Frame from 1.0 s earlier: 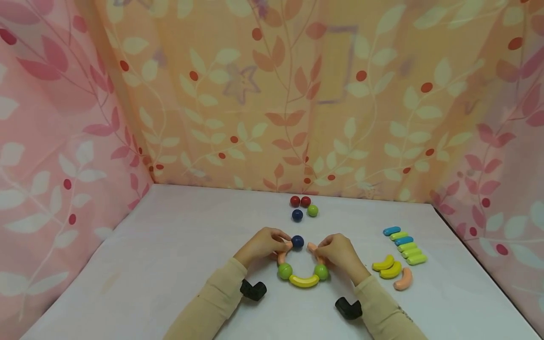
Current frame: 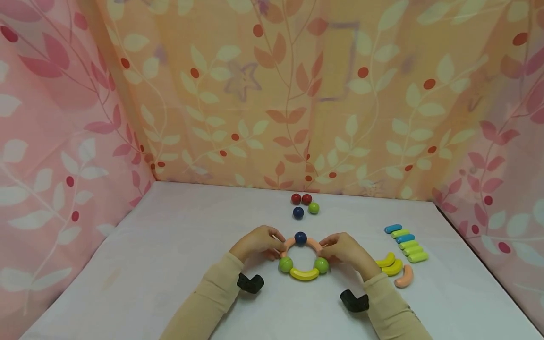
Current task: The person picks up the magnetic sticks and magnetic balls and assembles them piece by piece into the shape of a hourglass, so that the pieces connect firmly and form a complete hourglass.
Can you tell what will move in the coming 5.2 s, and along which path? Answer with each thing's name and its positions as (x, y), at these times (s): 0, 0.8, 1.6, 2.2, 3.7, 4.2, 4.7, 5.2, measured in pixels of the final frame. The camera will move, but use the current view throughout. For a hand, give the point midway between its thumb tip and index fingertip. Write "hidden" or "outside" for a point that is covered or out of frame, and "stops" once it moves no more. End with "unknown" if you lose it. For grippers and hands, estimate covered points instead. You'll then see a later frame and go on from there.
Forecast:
light green magnetic stick: (418, 257) (418, 257) (418, 257) (418, 257) (418, 257) (419, 259) (419, 260) (374, 240)
right hand: (319, 252) (321, 245) (328, 238) (379, 226) (425, 254) unknown

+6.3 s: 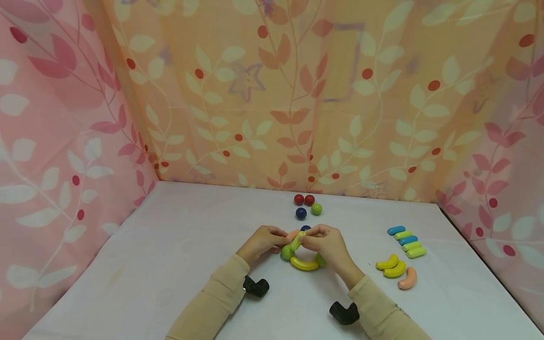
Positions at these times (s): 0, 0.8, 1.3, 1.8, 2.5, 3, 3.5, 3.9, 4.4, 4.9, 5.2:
light green magnetic stick: (416, 252) (416, 252) (416, 252) (416, 252) (416, 252) (416, 252) (416, 252) (416, 252) (416, 253) (415, 252) (385, 240)
right hand: (302, 237) (297, 239) (302, 235) (368, 224) (411, 236) (425, 245) (429, 250) (425, 247) (420, 248) (419, 246) (390, 238)

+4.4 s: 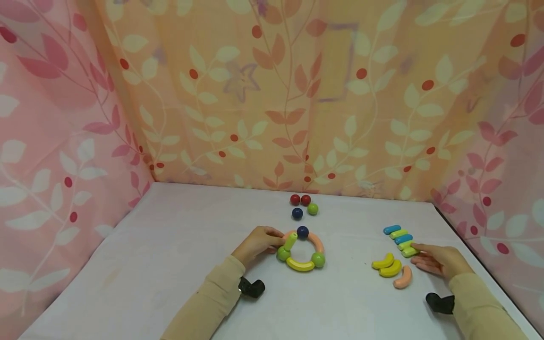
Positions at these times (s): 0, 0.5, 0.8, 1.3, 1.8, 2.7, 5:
light green magnetic stick: (411, 252) (410, 251) (380, 240) (332, 240) (319, 243) (316, 245) (308, 248)
right hand: (415, 247) (414, 245) (385, 237) (333, 236) (318, 239) (315, 242) (386, 228)

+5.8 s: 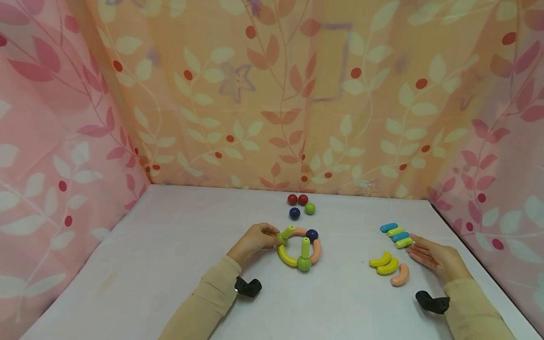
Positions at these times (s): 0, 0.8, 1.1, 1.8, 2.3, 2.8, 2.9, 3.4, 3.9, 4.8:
light green magnetic stick: (404, 243) (402, 243) (377, 237) (324, 224) (313, 226) (313, 227) (313, 227) (308, 226) (307, 226) (305, 232)
left hand: (279, 240) (280, 240) (280, 239) (280, 239) (280, 239) (281, 240) (281, 242) (288, 241) (292, 241) (294, 240)

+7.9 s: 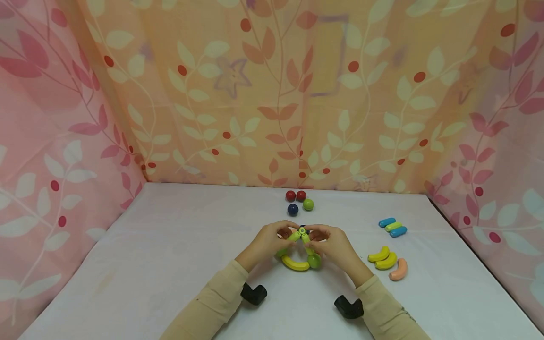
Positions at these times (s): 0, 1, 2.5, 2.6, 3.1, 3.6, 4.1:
dark blue magnetic ball: (292, 210) (292, 210) (292, 210) (292, 210) (294, 210) (293, 216) (302, 224)
left hand: (297, 237) (297, 238) (283, 212) (285, 209) (295, 211) (293, 216) (302, 225)
right hand: (305, 237) (305, 237) (314, 251) stops

